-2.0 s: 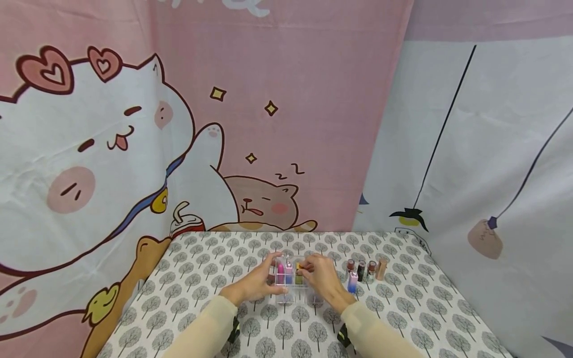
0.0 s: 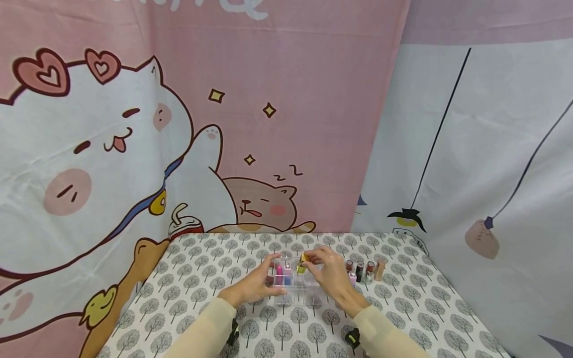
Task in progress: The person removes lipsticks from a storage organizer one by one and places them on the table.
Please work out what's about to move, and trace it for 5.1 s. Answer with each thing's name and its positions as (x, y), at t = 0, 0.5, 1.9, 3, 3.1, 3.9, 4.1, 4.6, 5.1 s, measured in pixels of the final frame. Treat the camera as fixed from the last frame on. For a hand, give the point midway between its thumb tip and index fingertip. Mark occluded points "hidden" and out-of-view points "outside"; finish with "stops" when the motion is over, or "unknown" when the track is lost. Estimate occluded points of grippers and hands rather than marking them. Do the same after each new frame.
yellow and black lipstick: (303, 265) (306, 263) (338, 258) (363, 263) (365, 263) (364, 278) stops
right hand: (310, 261) (314, 259) (348, 253) (374, 258) (375, 259) (373, 274) stops

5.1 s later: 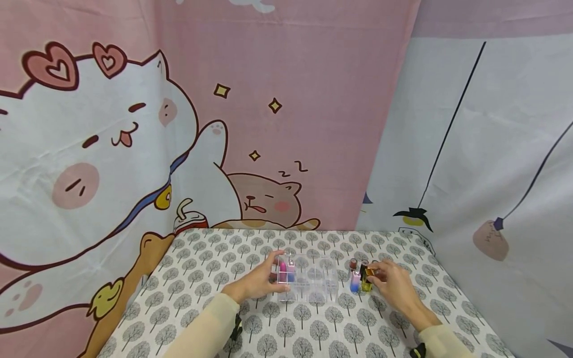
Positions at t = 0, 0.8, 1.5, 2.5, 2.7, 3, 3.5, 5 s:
right hand: (376, 276) (374, 267) (338, 261) (301, 263) stops

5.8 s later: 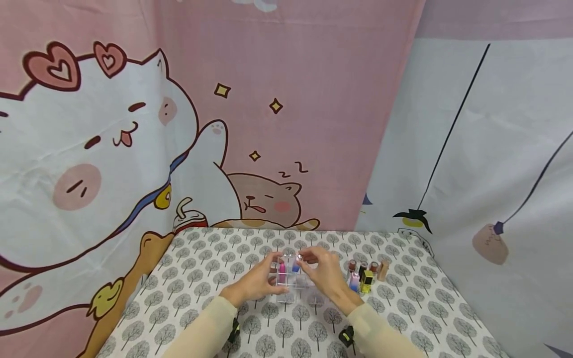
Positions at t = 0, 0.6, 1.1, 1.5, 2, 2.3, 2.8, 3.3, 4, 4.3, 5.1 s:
pink and blue gradient lipstick: (297, 264) (309, 261) (321, 261) (336, 259) (351, 256) (361, 256) (377, 258) (382, 266) (379, 281) stops
right hand: (304, 259) (316, 257) (329, 255) (344, 253) (360, 251) (371, 252) (387, 252) (392, 261) (387, 276) stops

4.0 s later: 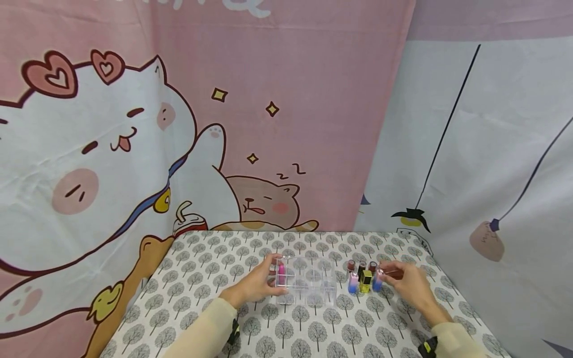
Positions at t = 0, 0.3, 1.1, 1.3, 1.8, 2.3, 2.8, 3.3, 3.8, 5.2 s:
right hand: (386, 275) (386, 277) (387, 273) (386, 270) (373, 263) (356, 265) (344, 265) (334, 264) (317, 263) (289, 272)

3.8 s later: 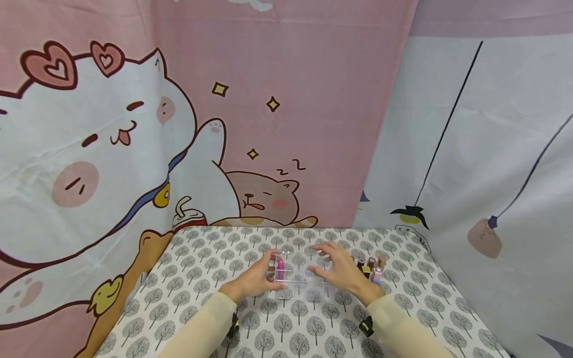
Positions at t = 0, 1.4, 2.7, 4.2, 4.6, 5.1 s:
hot pink lipstick: (281, 268) (281, 268) (282, 267) (285, 260) (289, 258) (298, 258)
right hand: (316, 259) (288, 267) (288, 266) (292, 258) (295, 258) (304, 256)

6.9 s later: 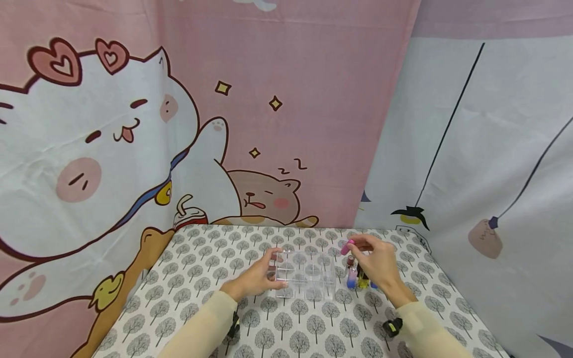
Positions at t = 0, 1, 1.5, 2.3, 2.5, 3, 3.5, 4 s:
hot pink lipstick: (347, 248) (378, 252) (384, 255) (386, 264) (386, 267) (385, 272) stops
right hand: (356, 244) (388, 247) (394, 251) (395, 260) (394, 264) (392, 269) stops

